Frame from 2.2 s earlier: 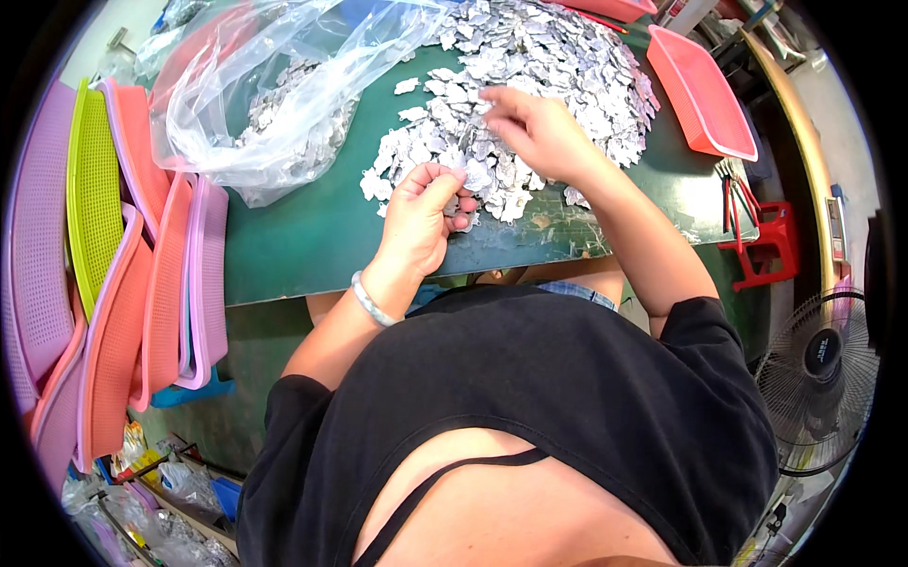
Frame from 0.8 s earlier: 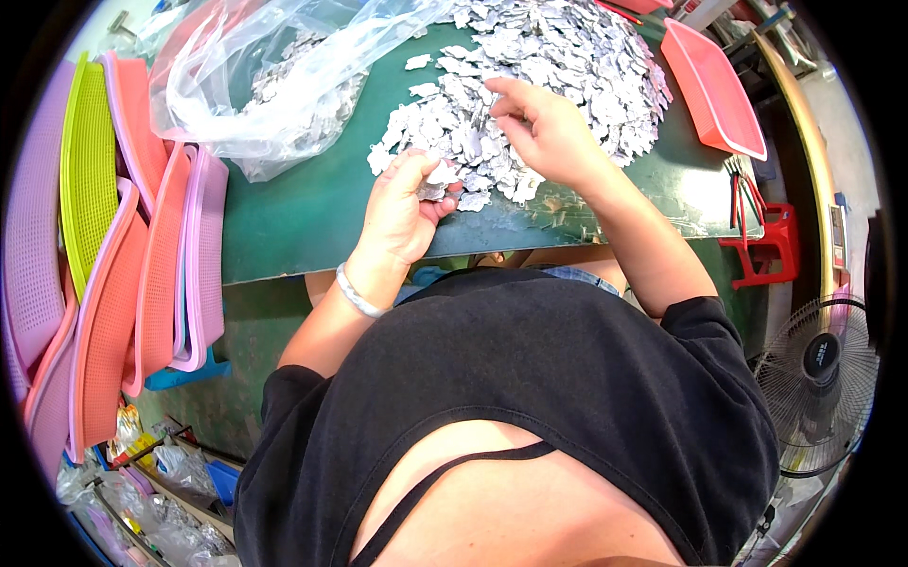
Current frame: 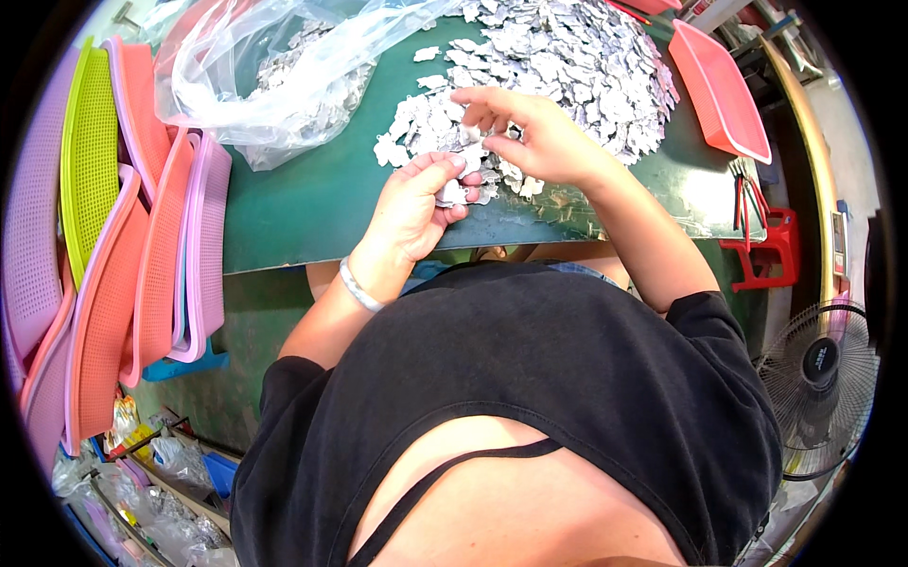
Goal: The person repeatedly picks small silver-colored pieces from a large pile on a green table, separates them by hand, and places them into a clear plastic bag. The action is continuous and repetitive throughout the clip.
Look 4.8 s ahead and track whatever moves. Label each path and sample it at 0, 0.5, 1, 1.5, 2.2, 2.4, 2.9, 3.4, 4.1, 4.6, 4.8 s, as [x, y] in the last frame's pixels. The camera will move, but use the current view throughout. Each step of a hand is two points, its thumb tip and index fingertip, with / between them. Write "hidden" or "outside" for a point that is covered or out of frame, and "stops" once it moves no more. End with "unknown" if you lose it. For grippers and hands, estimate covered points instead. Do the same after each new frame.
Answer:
handful of small silver pieces: [453, 187] [444, 191] [445, 197] [445, 194] [452, 194] [450, 194] [457, 196] stops
left hand: [454, 156]/[461, 163] [448, 166]/[447, 158] [442, 153]/[449, 159] [448, 166]/[448, 162] [460, 157]/[468, 149] [457, 167]/[462, 150] [462, 162]/[465, 153] [462, 163]/[462, 155] [463, 150]/[469, 146] [478, 162]/[479, 161] [467, 161]/[478, 160]
right hand: [490, 142]/[455, 101] [475, 139]/[466, 102] [494, 126]/[481, 90] [490, 146]/[467, 111] [494, 122]/[481, 91] [516, 136]/[499, 99] [517, 136]/[507, 104] [513, 125]/[495, 97] [505, 121]/[497, 86] [493, 147]/[474, 112] [507, 18]/[505, 3]

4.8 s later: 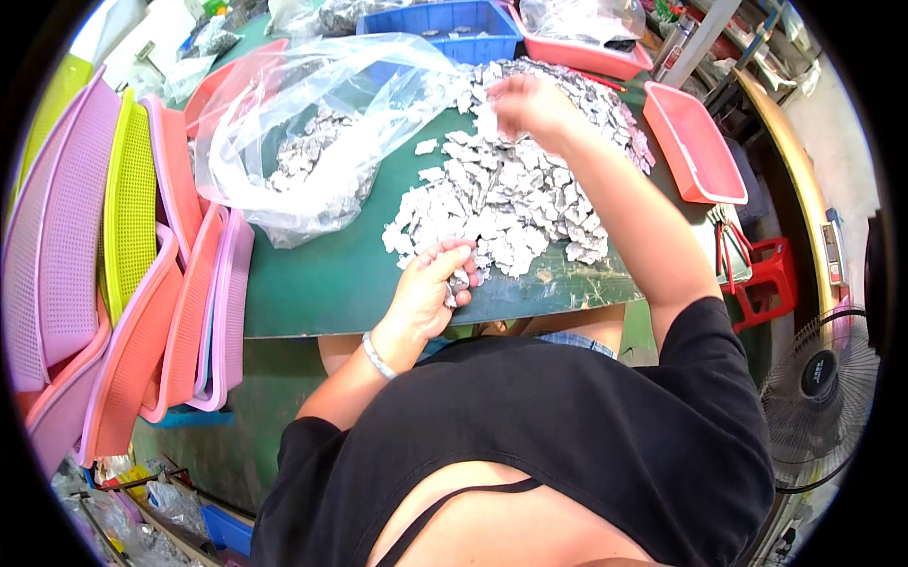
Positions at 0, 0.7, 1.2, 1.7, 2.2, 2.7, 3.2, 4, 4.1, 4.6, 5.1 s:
handful of small silver pieces: [457, 282] [434, 286] [434, 284] [432, 287] [431, 288] [435, 279] [426, 279] [422, 280] [421, 278] [421, 272] [402, 278]
left hand: [462, 248]/[471, 246] [437, 249]/[444, 250] [436, 248]/[444, 249] [434, 251]/[443, 250] [433, 253]/[442, 247] [434, 248]/[438, 245] [424, 261]/[428, 244] [418, 253]/[422, 246] [414, 253]/[422, 241] [412, 244]/[419, 236] [392, 253]/[398, 240]
right hand: [493, 111]/[491, 95] [461, 196]/[433, 176] [461, 209]/[427, 183] [463, 205]/[436, 171] [463, 207]/[440, 167] [454, 230]/[433, 193] [462, 243]/[428, 218] [458, 219]/[425, 193] [458, 217]/[421, 191] [442, 213]/[418, 178] [456, 236]/[425, 209]

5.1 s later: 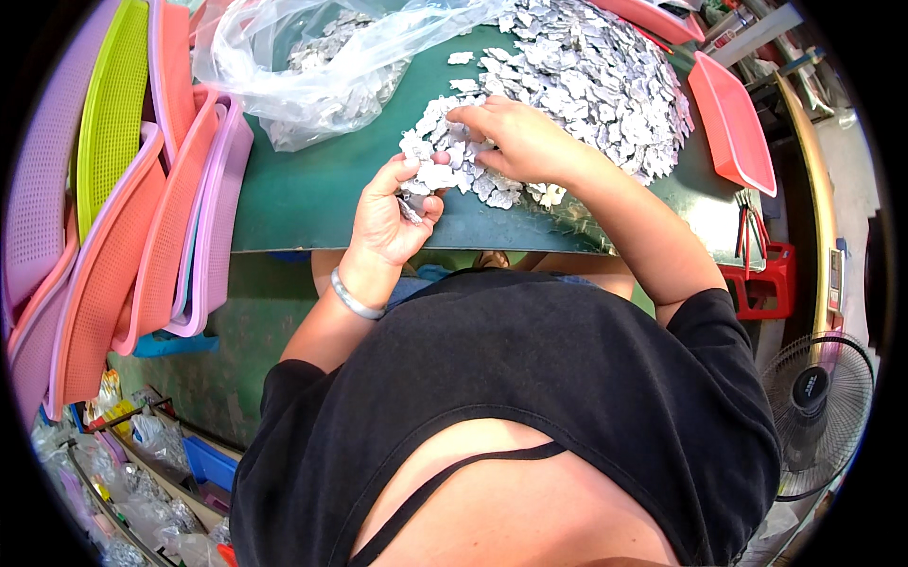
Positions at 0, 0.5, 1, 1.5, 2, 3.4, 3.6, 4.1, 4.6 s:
handful of small silver pieces: [420, 190] [415, 189] [423, 191] [410, 194] [397, 196] hidden hidden hidden hidden
handful of small silver pieces: hidden hidden hidden hidden hidden hidden hidden [421, 178] [392, 185]
left hand: [412, 160]/[420, 148] [404, 157]/[419, 150] [419, 163]/[423, 153] [416, 172]/[418, 154] [397, 174]/[402, 156] [423, 185]/[407, 168] [438, 186]/[416, 172] [421, 155]/[423, 157] [389, 170]/[391, 156]
right hand: [484, 153]/[453, 119] [493, 156]/[463, 120] [468, 159]/[432, 122] [463, 146]/[440, 115] [456, 168]/[427, 145] [461, 158]/[424, 126] [456, 160]/[420, 132] [446, 144]/[431, 106] [440, 144]/[411, 112]

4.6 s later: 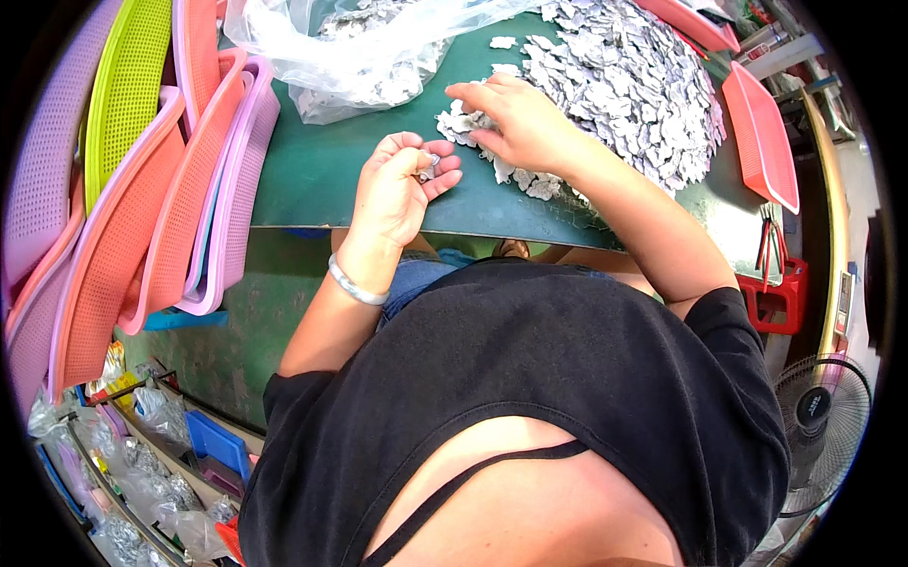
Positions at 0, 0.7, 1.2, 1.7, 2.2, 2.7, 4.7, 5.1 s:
handful of small silver pieces: [428, 166] [430, 155] [428, 163] [379, 166] [410, 170] [436, 172] [459, 177] [450, 171]
left hand: [428, 149]/[430, 135] [425, 140]/[424, 137] [434, 145]/[436, 136] [374, 152]/[369, 145] [408, 136]/[415, 137] [440, 138]/[438, 141] [465, 139]/[466, 139] [450, 143]/[448, 143]
right hand: [481, 128]/[454, 92] [473, 138]/[447, 102] [477, 120]/[471, 87] [451, 152]/[414, 120] [437, 129]/[424, 97] [464, 121]/[453, 85] [499, 122]/[482, 78] [510, 162]/[474, 125]

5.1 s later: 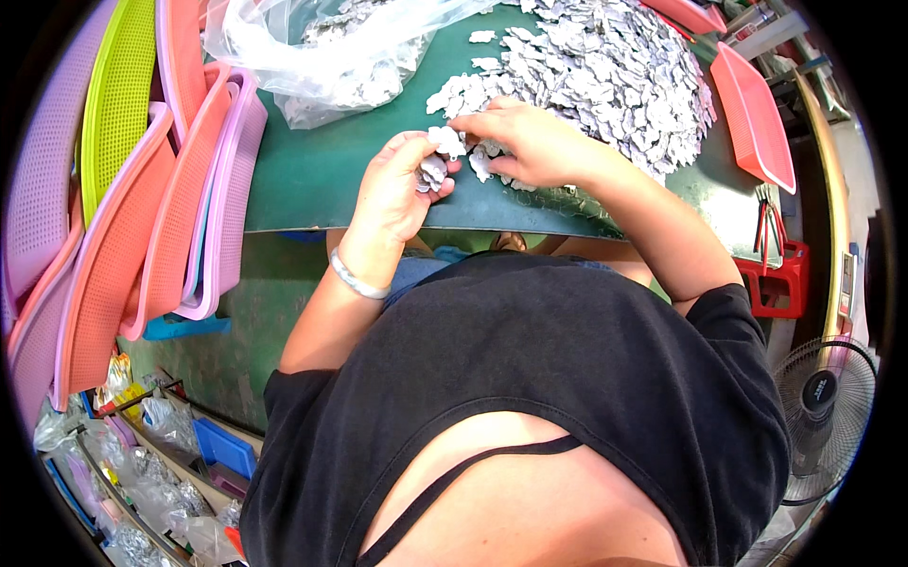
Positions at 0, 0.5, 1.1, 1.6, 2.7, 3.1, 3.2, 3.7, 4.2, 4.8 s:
handful of small silver pieces: [434, 167] [434, 177] [450, 171] [450, 166] [461, 166] [472, 174] [474, 176] [470, 164] [489, 184] [455, 176]
left hand: [432, 139]/[431, 140] [434, 139]/[444, 145] [450, 145]/[450, 147] [443, 146]/[460, 135] [465, 137]/[469, 128] [484, 148]/[482, 139] [489, 146]/[485, 139] [473, 143]/[470, 134] [505, 151]/[502, 150] [449, 141]/[464, 139]
right hand: [495, 155]/[455, 120] [489, 138]/[464, 94] [534, 159]/[496, 107] [547, 153]/[516, 95] [530, 156]/[499, 119] [524, 128]/[506, 87] [519, 128]/[502, 84] [537, 169]/[505, 123] [522, 137]/[509, 94] [530, 188]/[505, 159]

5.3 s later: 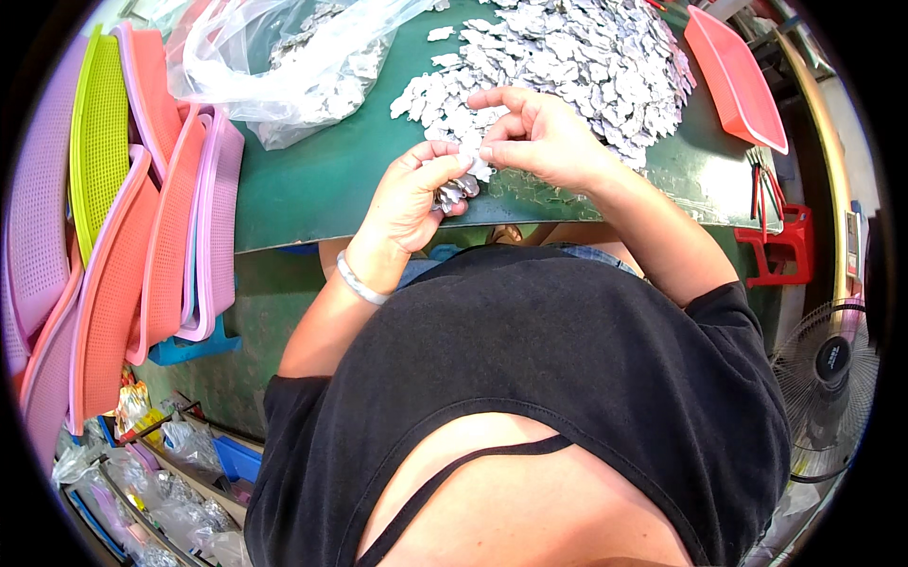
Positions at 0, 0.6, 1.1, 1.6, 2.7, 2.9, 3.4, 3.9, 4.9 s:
handful of small silver pieces: [454, 189] [382, 117] hidden hidden hidden hidden hidden hidden hidden
handful of small silver pieces: hidden hidden hidden [465, 148] [415, 176] [417, 177] [422, 183] [425, 174] [413, 171]
left hand: [462, 157]/[458, 151] [376, 67]/[371, 59] outside [462, 147]/[462, 146] [420, 166]/[425, 157] [417, 155]/[423, 149] [422, 162]/[430, 149] [425, 142]/[434, 143] [416, 148]/[419, 140]
right hand: [488, 150]/[470, 109] [510, 164]/[478, 132] [514, 133]/[493, 88] [505, 120]/[488, 80] [476, 187]/[441, 157] [461, 169]/[437, 136] [462, 134]/[443, 86] [456, 121]/[443, 89] [471, 141]/[436, 100]

